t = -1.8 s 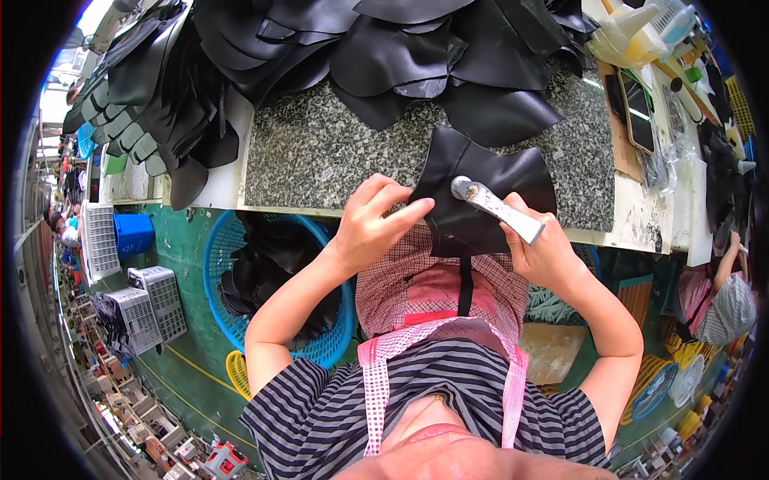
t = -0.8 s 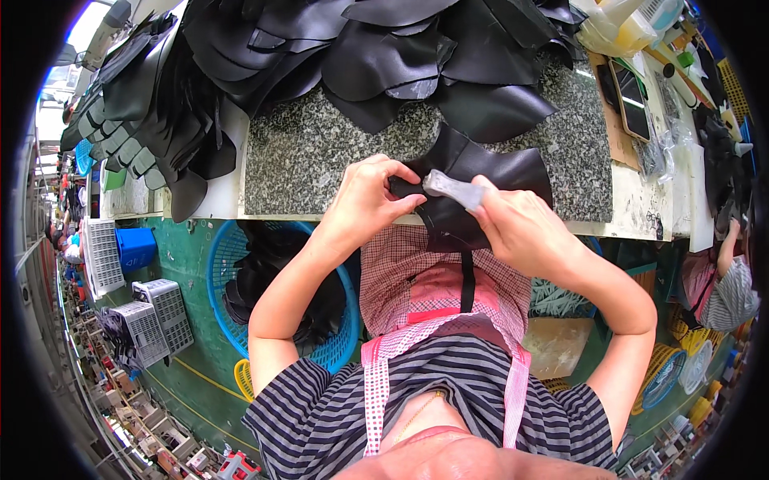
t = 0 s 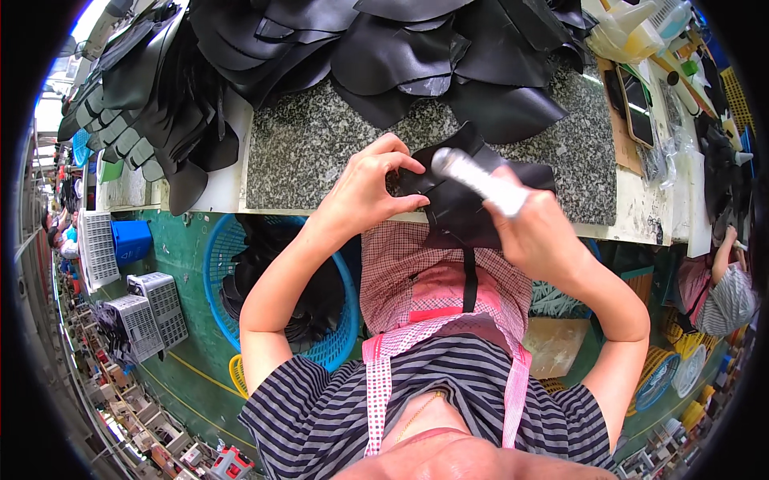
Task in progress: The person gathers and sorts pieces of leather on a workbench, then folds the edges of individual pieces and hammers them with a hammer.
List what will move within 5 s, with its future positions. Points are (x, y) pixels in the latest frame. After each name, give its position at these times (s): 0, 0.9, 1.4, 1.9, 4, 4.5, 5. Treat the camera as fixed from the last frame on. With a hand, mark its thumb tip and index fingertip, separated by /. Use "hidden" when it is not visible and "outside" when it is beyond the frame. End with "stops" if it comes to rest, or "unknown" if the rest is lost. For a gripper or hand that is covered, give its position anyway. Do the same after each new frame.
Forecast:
metal hammer with wooden handle: (481, 184) (450, 205) (531, 158) (538, 166) (510, 218) (605, 155) (415, 97)
black seamed leather piece: (471, 192) (461, 182) (472, 211) (544, 224) hidden (321, 345) (321, 345)
left hand: (423, 200)/(420, 170) (417, 210)/(419, 165) (431, 202)/(411, 162) (457, 159)/(453, 164) outside outside unknown
right hand: (485, 205)/(497, 191) (465, 222)/(482, 212) (529, 180)/(521, 176) (491, 215)/(523, 177) (494, 246)/(490, 207) (577, 172)/(573, 163) (426, 93)/(408, 57)

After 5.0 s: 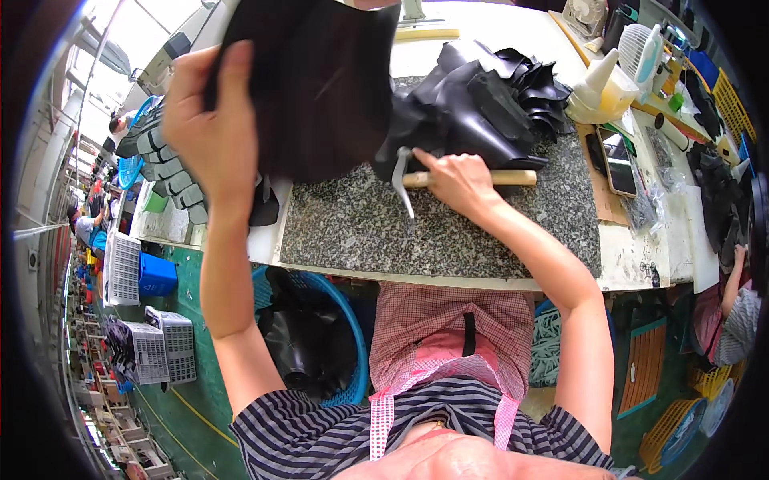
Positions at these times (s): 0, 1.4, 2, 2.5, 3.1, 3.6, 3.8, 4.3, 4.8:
metal hammer with wooden handle: (423, 180) (519, 271) (530, 238) (517, 242) (484, 259) (473, 258) (493, 249) (516, 240) (509, 246)
black seamed leather piece: (315, 86) (465, 273) (463, 271) (462, 270) (456, 269) (453, 268) (455, 271) (502, 259) (496, 260)
left hand: (243, 41)/(231, 57) (467, 253)/(465, 238) (467, 255)/(463, 239) (447, 263)/(444, 246) (446, 263)/(442, 248) (431, 267)/(430, 255) (434, 267)/(431, 253) (468, 255)/(470, 244) (462, 255)/(459, 240)
right hand: (432, 176)/(418, 146) (521, 284)/(516, 276) (524, 252)/(527, 249) (515, 255)/(520, 258) (488, 270)/(500, 269) (480, 271)/(491, 270) (486, 264)/(497, 262) (516, 256)/(520, 256) (512, 262)/(516, 249)

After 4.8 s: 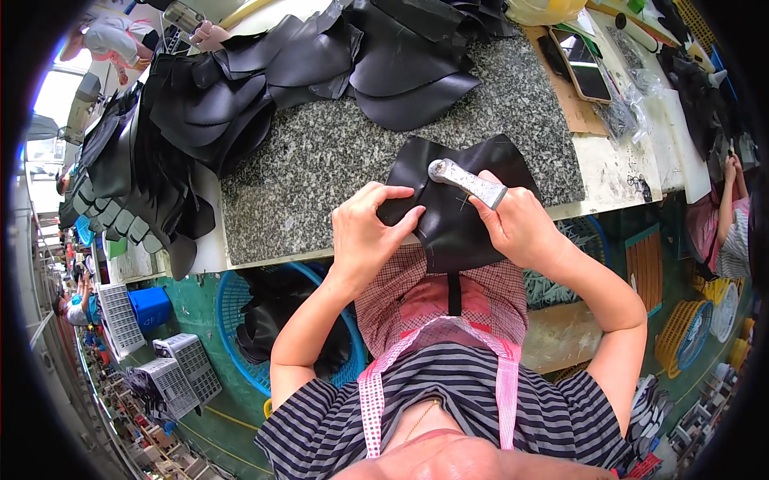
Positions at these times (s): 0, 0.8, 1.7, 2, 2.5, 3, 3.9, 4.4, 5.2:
metal hammer with wooden handle: (469, 184) (471, 179) (452, 186) (460, 186) (463, 181) (467, 179) (454, 192) (450, 188) (464, 188)
black seamed leather piece: (457, 204) (454, 202) (453, 202) (451, 203) (450, 201) (450, 199) (446, 201) (446, 200) (434, 205)
left hand: (415, 207)/(407, 191) (410, 208)/(405, 187) (411, 210)/(403, 188) (410, 209)/(409, 194) (401, 206)/(400, 190) (408, 209)/(400, 188) (395, 200)/(393, 188) (395, 203)/(392, 182) (396, 200)/(391, 179)
right hand: (476, 202)/(478, 185) (478, 196)/(479, 186) (464, 203)/(475, 198) (464, 205)/(466, 196) (462, 199)/(469, 199) (464, 197)/(466, 188) (457, 208)/(461, 203) (459, 206)/(464, 202) (462, 215)/(472, 206)

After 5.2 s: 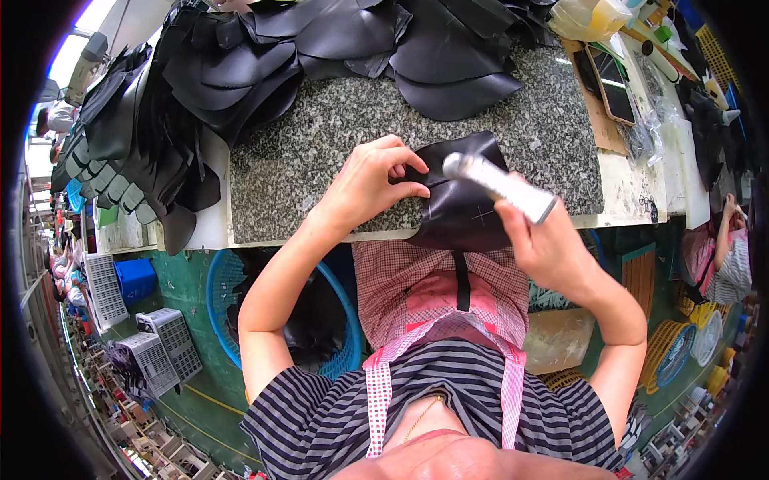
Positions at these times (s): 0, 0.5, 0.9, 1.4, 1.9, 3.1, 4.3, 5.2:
metal hammer with wooden handle: (500, 187) (480, 215) (482, 198) (455, 182) (478, 182) (419, 180) (347, 284) (390, 250)
black seamed leather piece: (463, 200) (468, 204) (461, 205) (461, 201) (461, 203) (357, 259) (369, 334) (286, 318)
left hand: (424, 191)/(422, 168) (419, 168)/(424, 161) (419, 200)/(424, 157) (426, 200)/(427, 150) (424, 200)/(425, 153) (324, 213)/(351, 204) (336, 320)/(357, 305) (251, 323)/(235, 318)
right hand: (496, 214)/(505, 206) (490, 235)/(490, 215) (493, 218)/(501, 210) (463, 201)/(477, 198) (485, 200)/(485, 197) (382, 214)/(398, 215) (345, 326)/(337, 322) (380, 270)/(374, 270)

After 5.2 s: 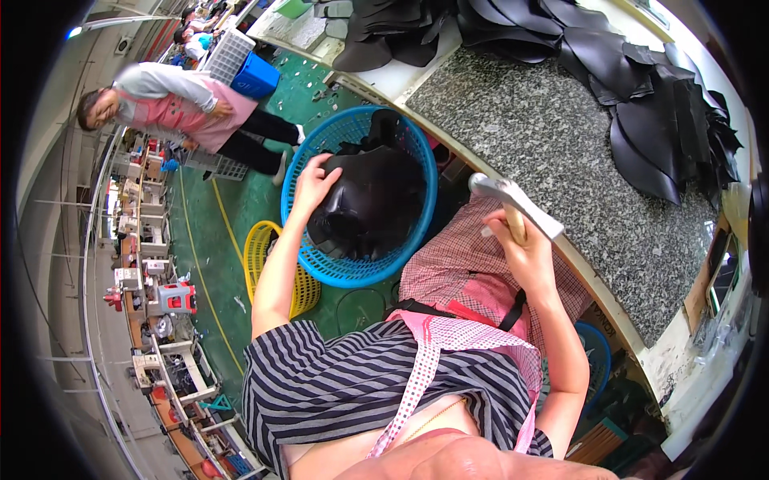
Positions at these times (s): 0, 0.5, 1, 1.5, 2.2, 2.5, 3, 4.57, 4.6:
metal hammer with wooden handle: (514, 217) (570, 292) (662, 127) (652, 103) (624, 284) (622, 277) (628, 274) (617, 233) (613, 238)
black seamed leather piece: hidden (616, 67) (615, 58) outside (588, 243) (589, 248) (589, 244) (583, 237) (585, 237)
left hand: (339, 172)/(330, 158) (393, 200)/(384, 163) (621, 73)/(634, 43) outside (599, 231)/(610, 217) (591, 223)/(604, 217) (594, 218)/(602, 203) (578, 217)/(582, 200) (579, 216)/(585, 200)
right hand: (493, 223)/(489, 219) (549, 294)/(549, 281) (654, 124)/(654, 136) (647, 108)/(649, 115) (621, 297)/(615, 287) (617, 287)/(613, 272) (627, 283)/(620, 263) (617, 247)/(619, 254) (610, 249)/(613, 258)

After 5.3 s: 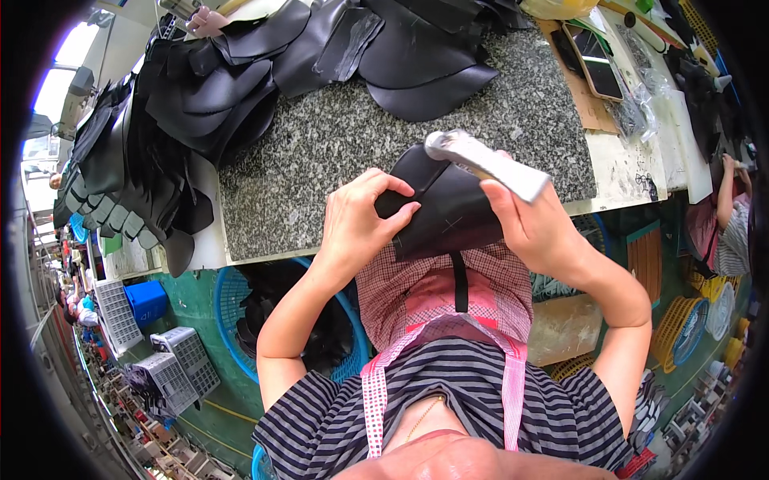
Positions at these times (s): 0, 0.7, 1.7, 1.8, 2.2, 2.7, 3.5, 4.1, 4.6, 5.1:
metal hammer with wooden handle: (487, 167) (464, 192) (474, 165) (469, 188) (479, 169) (467, 127) (472, 91) (474, 88) (462, 94) (513, 143)
black seamed leather piece: (441, 210) (433, 212) (436, 209) (434, 209) (460, 207) (437, 207) (433, 182) (430, 164) (449, 193) (471, 200)
left hand: (412, 206)/(404, 192) (404, 209)/(402, 191) (403, 209)/(397, 192) (405, 208)/(398, 192) (434, 198)/(424, 185) (410, 182)/(401, 174) unknown
right hand: (482, 187)/(487, 177) (472, 210)/(470, 192) (477, 186)/(481, 175) (468, 210)/(473, 199) (486, 185)/(481, 180) (474, 146)/(467, 154) (470, 104)/(450, 110) (480, 102)/(461, 104) (466, 118)/(457, 112) (518, 153)/(510, 170)

